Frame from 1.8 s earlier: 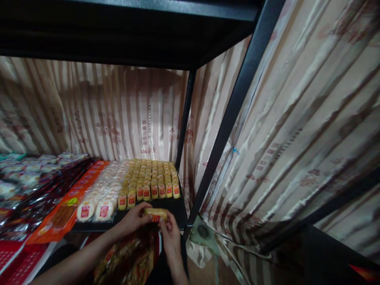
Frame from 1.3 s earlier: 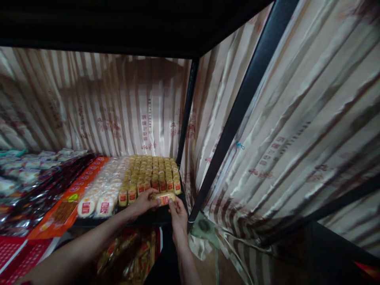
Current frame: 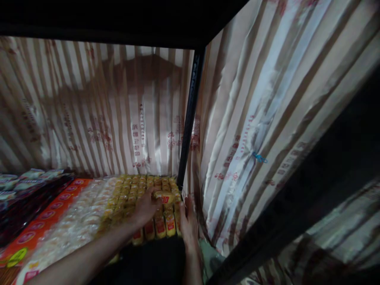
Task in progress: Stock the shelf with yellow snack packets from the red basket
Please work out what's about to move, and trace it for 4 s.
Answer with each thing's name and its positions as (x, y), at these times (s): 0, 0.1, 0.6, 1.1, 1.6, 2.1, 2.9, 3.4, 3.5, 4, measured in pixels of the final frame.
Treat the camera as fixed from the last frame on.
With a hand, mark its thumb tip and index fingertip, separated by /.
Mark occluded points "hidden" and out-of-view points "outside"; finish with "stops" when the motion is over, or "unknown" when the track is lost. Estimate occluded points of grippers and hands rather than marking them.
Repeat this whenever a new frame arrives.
yellow snack packet with red label: (166, 198) (165, 196) (171, 184) (175, 184) (178, 181) hidden hidden hidden (178, 187) (178, 187)
left hand: (159, 198)/(159, 191) (160, 195)/(160, 187) (167, 182)/(166, 176) (172, 182)/(173, 175) (177, 181)/(182, 177) (177, 189)/(180, 188) (182, 187)/(181, 182) (179, 185)/(181, 187) (178, 196)/(180, 199) (171, 232)/(179, 230)
right hand: (181, 203)/(186, 195) (180, 202)/(186, 193) (179, 197)/(184, 190) (175, 198)/(182, 192) (170, 198)/(178, 190) (171, 198)/(177, 191) (179, 195)/(180, 190) (186, 194)/(181, 189) (189, 195)/(181, 190) (199, 202)/(190, 197)

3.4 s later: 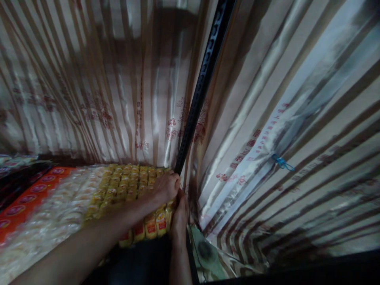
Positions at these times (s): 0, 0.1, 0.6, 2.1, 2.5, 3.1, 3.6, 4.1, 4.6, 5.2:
left hand: (177, 182)/(179, 185) (175, 196)/(178, 199) (164, 237)/(174, 233) unknown
right hand: (184, 194)/(178, 186) (188, 195)/(179, 186) (199, 203)/(188, 195) unknown

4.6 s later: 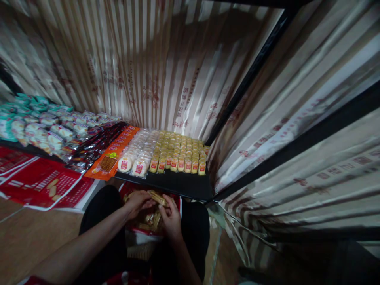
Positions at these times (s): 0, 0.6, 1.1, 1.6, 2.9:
yellow snack packet with red label: (157, 198) (175, 194) (177, 184) (190, 161) hidden
left hand: (155, 194)/(152, 197) (173, 192)/(169, 191) (180, 184)/(174, 178) (192, 161)/(190, 155) (212, 153)/(212, 155)
right hand: (161, 206)/(163, 196) (183, 191)/(179, 190) (191, 186)/(187, 183) (209, 168)/(210, 166) (202, 164)/(207, 162)

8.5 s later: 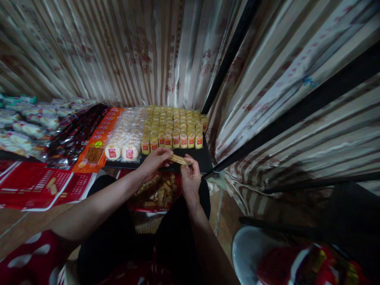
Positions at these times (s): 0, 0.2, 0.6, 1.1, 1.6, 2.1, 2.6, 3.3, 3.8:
yellow snack packet with red label: (179, 160) (179, 156) (180, 148) (200, 123) (210, 124) (207, 129) hidden hidden (205, 129)
left hand: (175, 153)/(172, 154) (176, 152)/(175, 148) (178, 146)/(176, 131) (196, 122)/(201, 111) (206, 123)/(215, 118) (208, 125)/(212, 126) (210, 126)/(209, 129) (209, 123)/(211, 123) (202, 144)/(210, 141)
right hand: (184, 166)/(186, 160) (184, 165)/(184, 161) (202, 152)/(204, 146) (202, 143)/(205, 139) stops

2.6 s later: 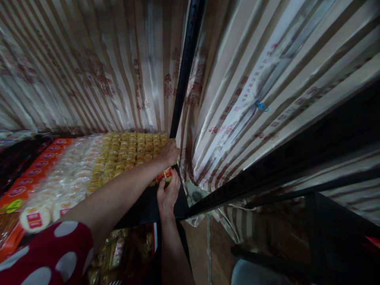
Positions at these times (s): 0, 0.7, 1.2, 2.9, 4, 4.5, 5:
yellow snack packet with red label: hidden hidden hidden hidden (113, 259) (128, 236) (142, 195)
left hand: (177, 153)/(177, 155) (176, 150)/(178, 149) (166, 184)/(176, 178) unknown
right hand: (167, 181)/(171, 170) (165, 180)/(173, 169) (167, 181)/(172, 170) (127, 247)/(124, 240) (118, 256)/(121, 246) (137, 240)/(138, 233) (165, 199)/(171, 184)

